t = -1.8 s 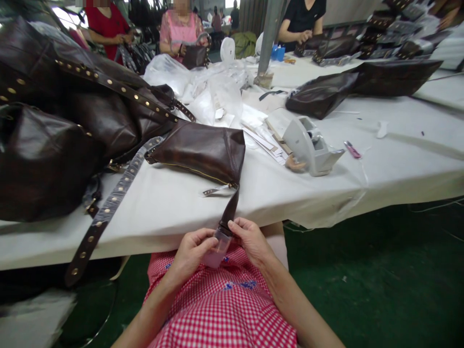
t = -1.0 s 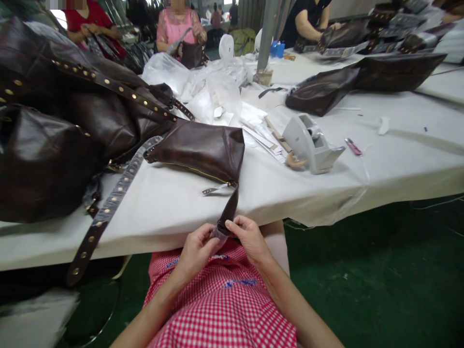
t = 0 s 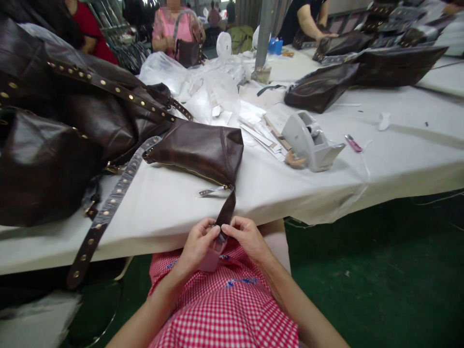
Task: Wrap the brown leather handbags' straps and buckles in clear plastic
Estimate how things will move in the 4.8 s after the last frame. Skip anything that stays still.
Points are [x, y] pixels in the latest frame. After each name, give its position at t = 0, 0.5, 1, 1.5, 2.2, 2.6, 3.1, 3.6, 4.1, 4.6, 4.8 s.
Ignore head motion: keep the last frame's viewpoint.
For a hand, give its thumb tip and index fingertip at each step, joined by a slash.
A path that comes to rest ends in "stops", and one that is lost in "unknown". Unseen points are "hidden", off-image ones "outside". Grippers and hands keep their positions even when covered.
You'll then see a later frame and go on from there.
short clear plastic sleeve: [213, 252] [215, 255] [219, 257] [216, 256] [217, 254] [216, 255] [218, 255] [218, 255] [217, 258] [229, 270] [223, 265]
left hand: [222, 227]/[219, 228] [227, 224]/[219, 227] [230, 225]/[220, 228] [229, 226]/[221, 228] [230, 226]/[222, 231] [229, 225]/[221, 230] [229, 224]/[223, 231] [229, 222]/[221, 231] [226, 224]/[221, 233] [230, 239]/[233, 239] [224, 238]/[228, 242]
right hand: [223, 226]/[233, 234] [234, 237]/[235, 242] [236, 242]/[232, 245] [235, 240]/[232, 245] [244, 232]/[241, 238] [237, 238]/[229, 236] [240, 231]/[236, 236] [238, 237]/[231, 237] [239, 231]/[235, 234] [238, 229]/[238, 231] [234, 228]/[239, 226]

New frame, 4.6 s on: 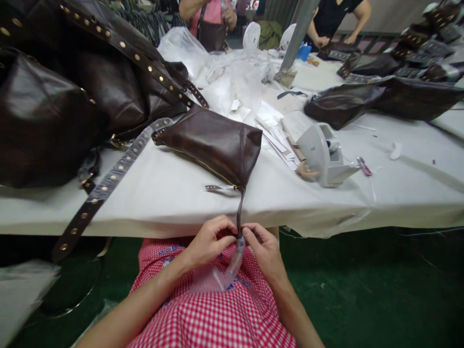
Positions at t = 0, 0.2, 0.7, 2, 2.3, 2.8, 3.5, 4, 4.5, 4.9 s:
brown leather handbag: [215, 142] [212, 143] [212, 143] [219, 145] [220, 145] [225, 144] [218, 144] [210, 144] stops
short clear plastic sleeve: [229, 270] [224, 263] [229, 248] [217, 253] [219, 249] [226, 240] [226, 248] [229, 273] [225, 275] [230, 270]
left hand: [233, 239]/[237, 239] [228, 237]/[233, 241] [229, 235]/[227, 243] [227, 233]/[217, 231] [230, 231]/[221, 227] [234, 227]/[236, 223] [228, 235]/[233, 230] [235, 238]/[241, 241] [232, 239]/[238, 243] [231, 240]/[238, 243]
right hand: [244, 229]/[241, 231] [240, 229]/[243, 227] [238, 227]/[244, 226] [227, 225]/[234, 228] [225, 244]/[223, 249] [236, 234]/[231, 232] [242, 221]/[241, 222] [236, 223]/[242, 225] stops

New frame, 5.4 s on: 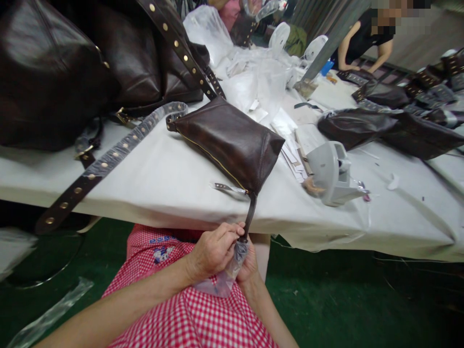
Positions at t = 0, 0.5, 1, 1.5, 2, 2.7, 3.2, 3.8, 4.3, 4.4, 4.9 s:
brown leather handbag: [229, 138] [229, 139] [230, 138] [230, 139] [231, 140] [234, 142] [236, 143] stops
short clear plastic sleeve: [229, 273] [224, 272] [224, 272] [225, 258] [230, 250] [227, 250] [223, 256] [221, 257] [220, 259] [219, 259] [225, 254]
left hand: [231, 245]/[242, 244] [229, 244]/[233, 243] [231, 243]/[234, 244] [225, 241]/[231, 242] [223, 240]/[227, 245] [222, 238]/[224, 241] [222, 238]/[229, 241] [224, 237]/[222, 242] [217, 243]/[225, 247] [218, 245]/[224, 250] [227, 246]/[222, 246]
right hand: [241, 226]/[240, 232] [242, 224]/[236, 231] [242, 225]/[238, 232] [239, 226]/[238, 230] [238, 228]/[240, 234] [236, 232]/[237, 239] [236, 232]/[238, 239] [231, 236]/[232, 242] stops

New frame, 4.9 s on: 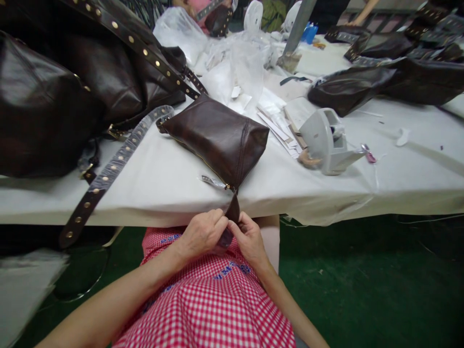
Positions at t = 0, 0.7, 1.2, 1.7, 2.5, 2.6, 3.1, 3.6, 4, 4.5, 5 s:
brown leather handbag: [218, 135] [225, 134] [227, 138] [225, 137] [223, 136] [223, 135] [224, 136] [221, 135] [224, 135] [219, 135] [217, 137]
short clear plastic sleeve: [225, 239] [204, 236] [213, 235] [217, 236] [223, 231] [225, 230] [228, 248] [241, 200] [236, 207] [238, 206] [239, 201]
left hand: [226, 231]/[222, 232] [214, 217]/[210, 225] [221, 219]/[217, 224] [223, 222]/[221, 224] [231, 219]/[232, 222] [230, 218]/[229, 223] [239, 217]/[238, 225] [241, 191]/[240, 198] [238, 222]/[231, 224] [247, 231]/[250, 221] [237, 221]/[240, 227]
right hand: [228, 222]/[231, 228] [230, 218]/[224, 226] [225, 231]/[225, 235] [232, 232]/[231, 239] [243, 224]/[240, 227] [244, 224]/[240, 227] [242, 221]/[240, 223] [252, 197]/[250, 199] [251, 189]/[251, 192] [249, 186]/[252, 189] [251, 187]/[248, 199]

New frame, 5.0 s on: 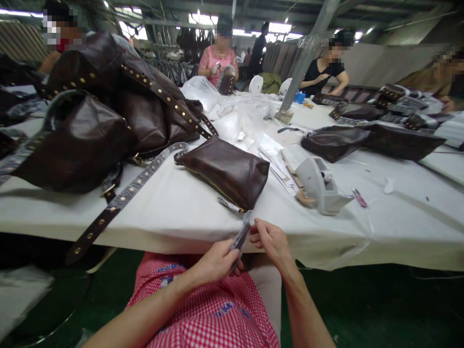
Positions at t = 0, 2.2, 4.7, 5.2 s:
brown leather handbag: [226, 172] [238, 162] [245, 168] [238, 168]
short clear plastic sleeve: [242, 232] [279, 204] [290, 199] [290, 199]
pink thread snips: [359, 197] [359, 197] hidden [271, 217]
left hand: [240, 252]/[242, 259] [174, 187]/[179, 178] [184, 213]/[182, 214] [173, 215]/[175, 212]
right hand: [254, 219]/[251, 231] [272, 214]/[265, 216] unknown

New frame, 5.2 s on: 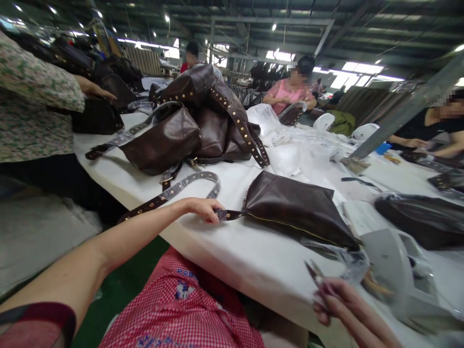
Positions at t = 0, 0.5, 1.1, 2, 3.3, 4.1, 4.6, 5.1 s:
brown leather handbag: [297, 207] [282, 202] [275, 200] [276, 200] [273, 201] [272, 201] [286, 203] [299, 205]
pink thread snips: [319, 280] [231, 211] [225, 209] [218, 208] [213, 213] [217, 216] [455, 339] hidden
long clear plastic sleeve: [203, 175] [194, 171] [191, 171] [192, 170] [188, 172] [188, 170] [199, 172] [210, 174]
right hand: [327, 295]/[319, 289] [242, 221]/[243, 226] [240, 219]/[241, 225] [229, 216]/[233, 226] [223, 213]/[224, 229] [230, 224]/[235, 240] [436, 336]/[417, 339] [426, 311]/[411, 296]

